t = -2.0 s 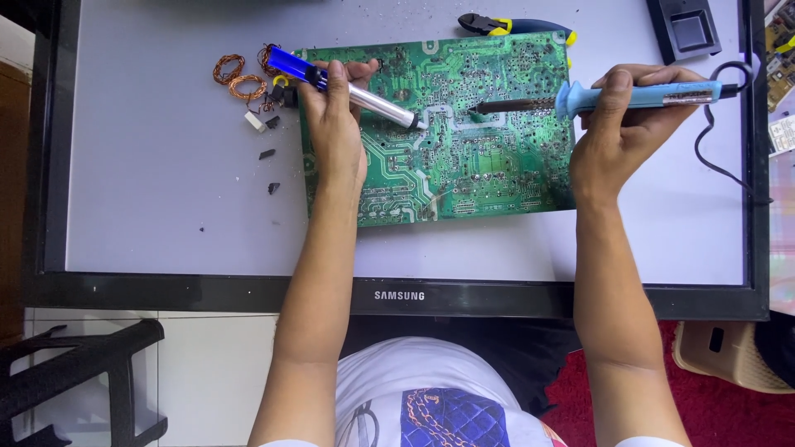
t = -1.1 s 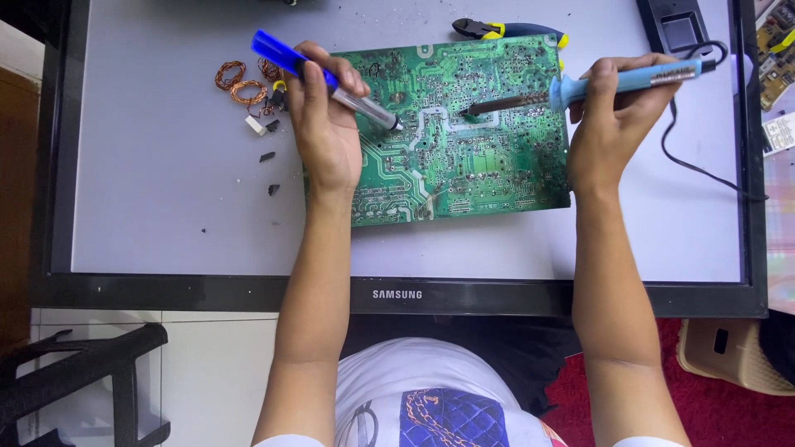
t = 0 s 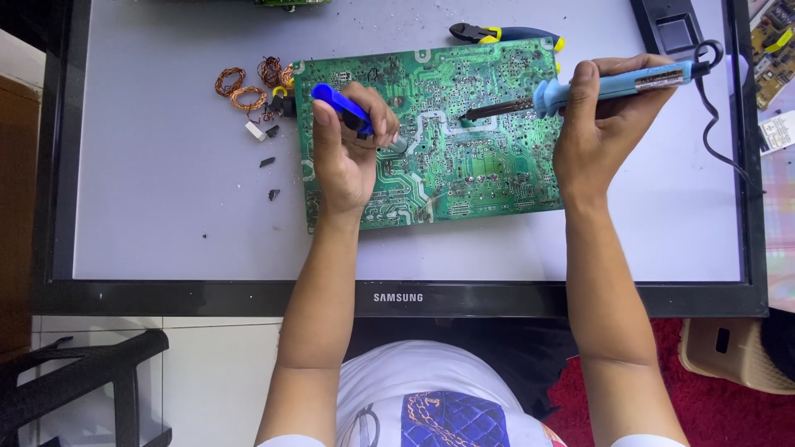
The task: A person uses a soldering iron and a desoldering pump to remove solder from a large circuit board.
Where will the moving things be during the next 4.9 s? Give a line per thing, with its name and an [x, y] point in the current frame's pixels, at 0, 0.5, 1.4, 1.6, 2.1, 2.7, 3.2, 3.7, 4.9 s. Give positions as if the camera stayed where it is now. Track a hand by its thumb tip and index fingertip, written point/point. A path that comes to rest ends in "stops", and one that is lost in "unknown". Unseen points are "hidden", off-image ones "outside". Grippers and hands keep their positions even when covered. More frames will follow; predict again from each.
light blue soldering iron: [566, 94] [569, 103] [580, 93] [570, 96] [564, 71] [554, 70] [565, 68] [607, 72] [583, 96]
blue and silver desoldering pump: [359, 120] [360, 114] [355, 111] [355, 109] [354, 99] [356, 93] [406, 68] [422, 71] [367, 104]
left hand: [323, 106]/[378, 133] [331, 97]/[375, 112] [349, 97]/[369, 108] [353, 97]/[368, 106] [365, 87]/[377, 78] [376, 96]/[371, 80] [430, 71]/[422, 49] [445, 74]/[438, 54] [339, 96]/[385, 121]
right hand: [588, 66]/[625, 62] [587, 79]/[628, 76] [605, 63]/[636, 66] [590, 66]/[625, 69] [575, 36]/[603, 40] [559, 40]/[593, 32] [578, 37]/[602, 40] [631, 36]/[646, 41] [606, 74]/[627, 78]

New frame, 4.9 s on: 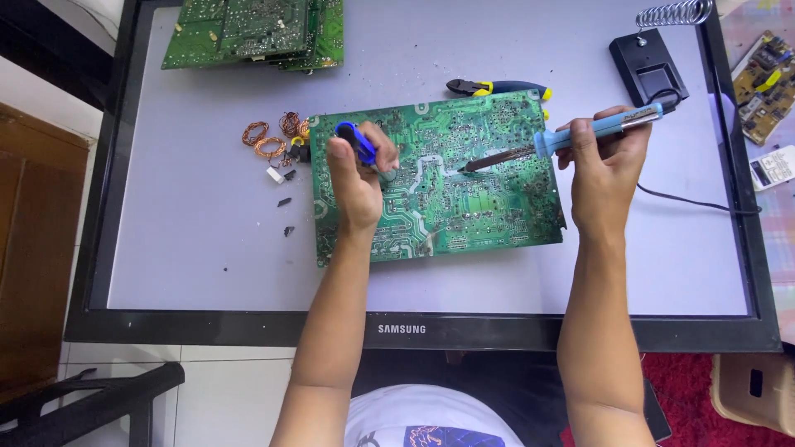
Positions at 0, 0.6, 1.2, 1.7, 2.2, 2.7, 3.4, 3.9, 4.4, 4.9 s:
light blue soldering iron: [563, 139] [552, 143] [541, 141] [550, 144] [552, 143] [549, 141] [552, 141] [563, 138] [583, 137] [552, 140]
blue and silver desoldering pump: [366, 151] [364, 133] [354, 137] [352, 138] [356, 137] [351, 140] [373, 114] [423, 116] [454, 121] [371, 133]
left hand: [341, 146]/[384, 165] [359, 123]/[382, 120] [352, 127]/[371, 129] [352, 128]/[372, 133] [355, 129]/[374, 131] [348, 131]/[370, 133] [396, 115]/[392, 106] [446, 119]/[441, 104] [473, 132]/[467, 121] [387, 123]/[387, 118]
right hand: [581, 121]/[601, 123] [568, 130]/[600, 129] [555, 136]/[582, 123] [568, 130]/[598, 128] [567, 127]/[597, 130] [563, 126]/[611, 108] [566, 125]/[599, 121] [580, 121]/[599, 126] [608, 117]/[631, 121] [570, 124]/[591, 128]

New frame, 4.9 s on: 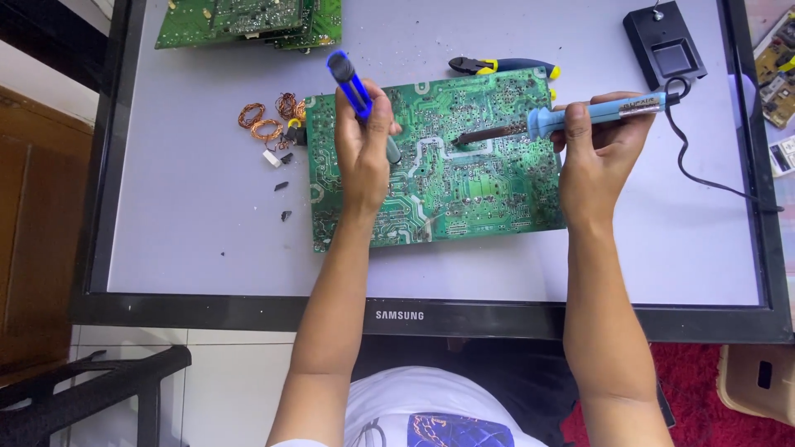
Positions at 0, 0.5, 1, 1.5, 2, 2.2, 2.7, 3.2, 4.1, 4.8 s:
light blue soldering iron: [559, 119] [579, 118] [563, 120] [555, 127] [559, 123] [563, 110] [550, 72] [553, 101] [549, 109] [544, 116]
blue and silver desoldering pump: [366, 112] [373, 137] [382, 114] [367, 124] [364, 125] [363, 123] stops
left hand: [383, 101]/[384, 95] [360, 123]/[391, 159] [387, 112]/[410, 112] [379, 122]/[390, 117] [377, 121]/[386, 115] [376, 120]/[386, 114] [373, 117]/[383, 111] [375, 120]/[386, 113] [373, 116]/[384, 110] [370, 116]/[382, 108]
right hand: [578, 102]/[601, 107] [605, 99]/[631, 105] [587, 100]/[610, 108] [576, 113]/[600, 108] [578, 106]/[606, 107] [578, 91]/[605, 88] [551, 60]/[575, 42] [566, 79]/[591, 78] [565, 90]/[595, 85] [558, 97]/[594, 97]

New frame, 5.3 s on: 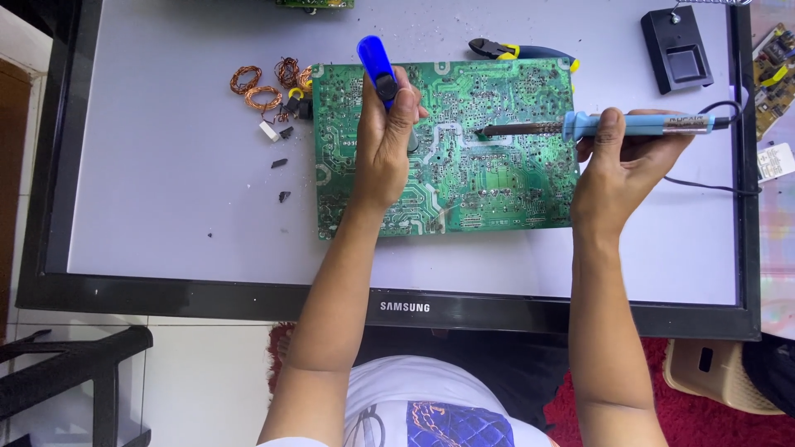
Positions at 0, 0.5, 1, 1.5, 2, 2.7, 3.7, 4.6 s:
light blue soldering iron: [594, 124] [594, 120] [587, 122] [594, 124] [596, 124] [595, 126] [609, 114] [590, 124]
blue and silver desoldering pump: [390, 98] [390, 98] [386, 90] [424, 73] [441, 78] [460, 78] [426, 70] [379, 101]
left hand: [405, 94]/[415, 83] [406, 95]/[415, 87] [408, 95]/[409, 75] [448, 79]/[446, 64] [467, 83]/[465, 64] [486, 82]/[483, 60] [443, 73]/[445, 63] [398, 100]/[398, 89]
right hand: [616, 109]/[644, 117] [619, 105]/[637, 115] [599, 112]/[643, 100] [614, 109]/[650, 109] [615, 110]/[637, 121] [617, 111]/[643, 115] [641, 99]/[648, 108] [613, 110]/[636, 110]

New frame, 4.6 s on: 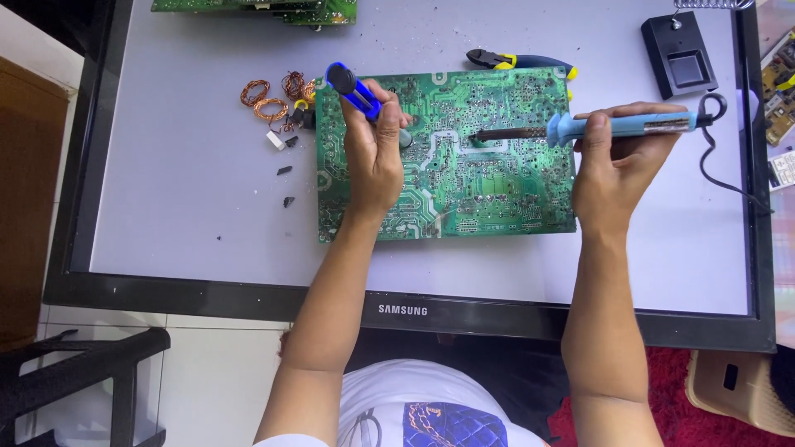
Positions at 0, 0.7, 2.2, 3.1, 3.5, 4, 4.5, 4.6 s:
light blue soldering iron: [580, 128] [605, 124] [598, 121] [602, 115] [615, 112] [610, 113] stops
right hand: [601, 113]/[625, 113] [636, 106]/[653, 114] [625, 103]/[639, 111] [624, 102]/[643, 104] [646, 97]/[662, 100] [636, 97]/[649, 105] [618, 107]/[647, 103] [621, 103]/[647, 103]

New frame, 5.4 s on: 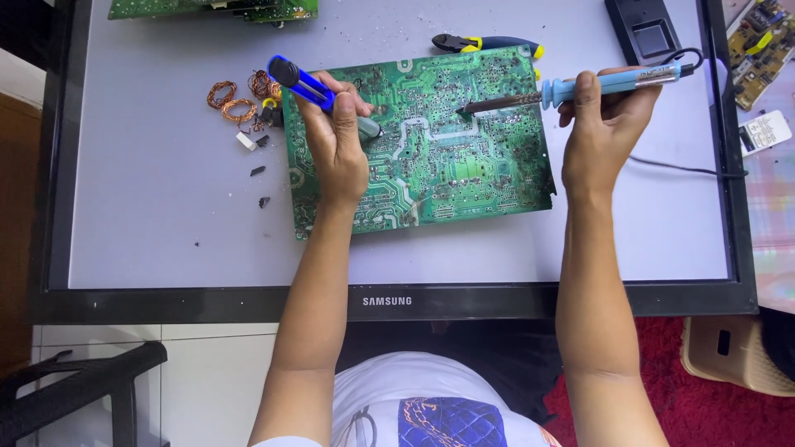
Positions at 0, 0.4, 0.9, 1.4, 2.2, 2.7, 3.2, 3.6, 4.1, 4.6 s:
light blue soldering iron: [571, 89] [565, 91] [573, 92] [562, 104] [544, 116] [551, 90] [574, 73] [569, 72] [560, 78] [573, 81]
right hand: [589, 71]/[606, 79] [579, 81]/[602, 76] [595, 75]/[615, 79] [573, 94]/[600, 92] [551, 105]/[581, 108] [566, 71]/[587, 75] [603, 52]/[603, 57] [597, 49]/[603, 55] [579, 59]/[591, 61] [600, 59]/[608, 68]

